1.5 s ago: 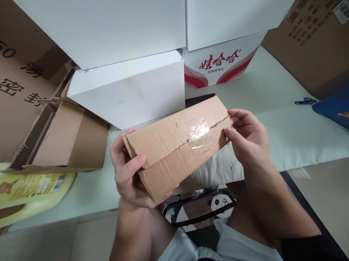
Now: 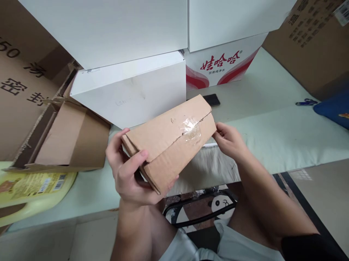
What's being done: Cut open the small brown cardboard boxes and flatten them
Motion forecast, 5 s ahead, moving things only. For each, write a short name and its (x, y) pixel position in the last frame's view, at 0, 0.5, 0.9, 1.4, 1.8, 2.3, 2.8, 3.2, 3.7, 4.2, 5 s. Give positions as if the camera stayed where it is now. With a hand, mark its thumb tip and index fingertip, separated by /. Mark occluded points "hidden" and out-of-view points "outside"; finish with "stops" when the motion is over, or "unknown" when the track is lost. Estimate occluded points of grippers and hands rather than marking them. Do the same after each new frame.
small brown cardboard box: (170, 141) (172, 143) (172, 143) (167, 140) (169, 141) (170, 142) (170, 141) (170, 140) (170, 141) (170, 140) (160, 138)
white utility knife: (210, 145) hidden hidden hidden (215, 141) (211, 146) (210, 145) (211, 144) (212, 143) (212, 142) (222, 135)
left hand: (177, 174)/(153, 152) (176, 176)/(152, 149) (176, 176)/(150, 148) (172, 171)/(146, 151) (173, 173)/(148, 151) (174, 174)/(148, 150) (173, 172)/(147, 152) (172, 173)/(147, 152) (174, 173)/(148, 151) (173, 173)/(147, 148) (167, 170)/(136, 147)

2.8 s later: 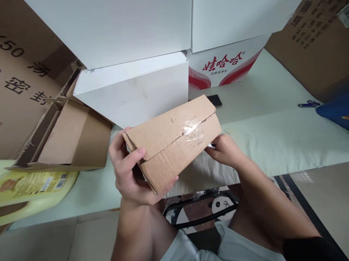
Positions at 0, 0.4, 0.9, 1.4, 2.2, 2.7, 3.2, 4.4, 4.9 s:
small brown cardboard box: (173, 141) (173, 141) (173, 141) (173, 140) (163, 138) (163, 138) (165, 138) (168, 140) (177, 142)
white utility knife: (212, 146) (213, 145) (214, 144) (214, 142) (224, 136) (234, 130) (231, 122) (277, 123) (264, 146)
left hand: (176, 173)/(151, 152) (175, 174)/(150, 153) (176, 174)/(152, 151) (176, 173)/(151, 148) (169, 171)/(140, 147) (171, 172)/(140, 152) (171, 169)/(144, 147) (174, 172)/(147, 153) (186, 178)/(164, 158)
right hand: (202, 146)/(206, 150) (203, 146)/(209, 150) (202, 144)/(213, 149) (203, 143)/(215, 148) (211, 126)/(221, 140) (243, 118)/(237, 121) (232, 117)/(227, 109) (256, 120)/(252, 132) (252, 149)/(231, 140)

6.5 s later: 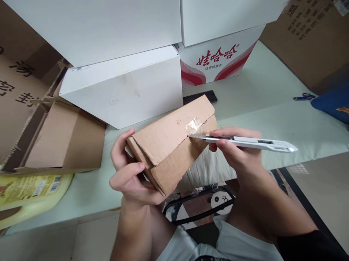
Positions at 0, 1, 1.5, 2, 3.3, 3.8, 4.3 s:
small brown cardboard box: (172, 143) (176, 144) (178, 145) (179, 146) (178, 144) (176, 139) (179, 141)
white utility knife: (244, 142) (246, 149) (247, 147) (255, 144) (242, 139) (234, 137) (246, 136)
left hand: (187, 178)/(149, 167) (180, 176)/(161, 162) (187, 179)/(165, 166) (186, 179)/(165, 169) (186, 178)/(162, 159) (189, 181)/(160, 162) (184, 176)/(156, 155)
right hand: (211, 142)/(208, 137) (213, 153)/(209, 144) (209, 146)/(204, 141) (212, 141)/(209, 143) (216, 136)/(210, 136) (215, 136)/(211, 134) (219, 134)/(214, 136)

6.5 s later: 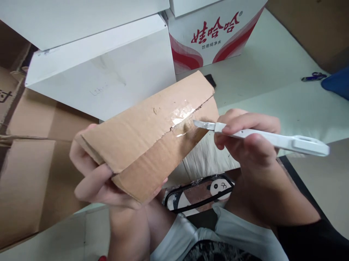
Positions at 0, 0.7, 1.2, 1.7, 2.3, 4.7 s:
white utility knife: (262, 137) (251, 144) (252, 138) (251, 138) (251, 137) hidden
left hand: (162, 170)/(109, 159) (171, 180)/(124, 174) (169, 181)/(122, 172) (167, 178)/(123, 169) (168, 179)/(121, 171) (162, 168)/(104, 156)
right hand: (240, 140)/(223, 133) (210, 146)/(204, 141) (211, 137)/(209, 134) (211, 138)/(206, 135) (213, 139)/(206, 135) (193, 129)/(189, 100)

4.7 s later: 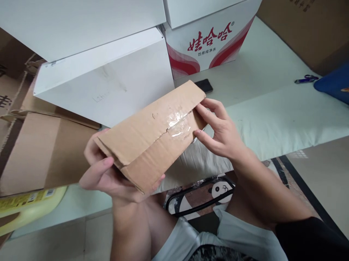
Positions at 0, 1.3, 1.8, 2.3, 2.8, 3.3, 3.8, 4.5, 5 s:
small brown cardboard box: (152, 136) (165, 136) (135, 106) (158, 132) (171, 124) (170, 124) (169, 124) (175, 124) (184, 115)
left hand: (164, 170)/(111, 159) (173, 174)/(136, 158) (94, 156)/(103, 131) (107, 131)/(126, 129) (116, 145)/(127, 138) (122, 147)/(136, 138) (121, 144)/(137, 137) (126, 140)/(142, 132) (140, 138)/(135, 134)
right hand: (192, 132)/(188, 105) (204, 140)/(190, 123) (219, 121)/(206, 99) (200, 126)/(194, 111) (207, 114)/(207, 104) (208, 112)/(208, 104) (207, 112)/(210, 109) (210, 111)/(214, 111) (214, 111)/(218, 108)

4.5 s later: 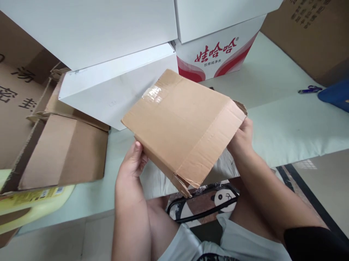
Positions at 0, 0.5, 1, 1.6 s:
small brown cardboard box: (183, 128) (192, 120) (179, 119) (187, 130)
left hand: (138, 142)/(150, 135) (149, 140)/(143, 136) (141, 134)/(126, 137) (146, 146)/(143, 139)
right hand: (216, 117)/(220, 117) (221, 117)/(224, 115) (215, 128)/(212, 123) (223, 117)/(220, 105)

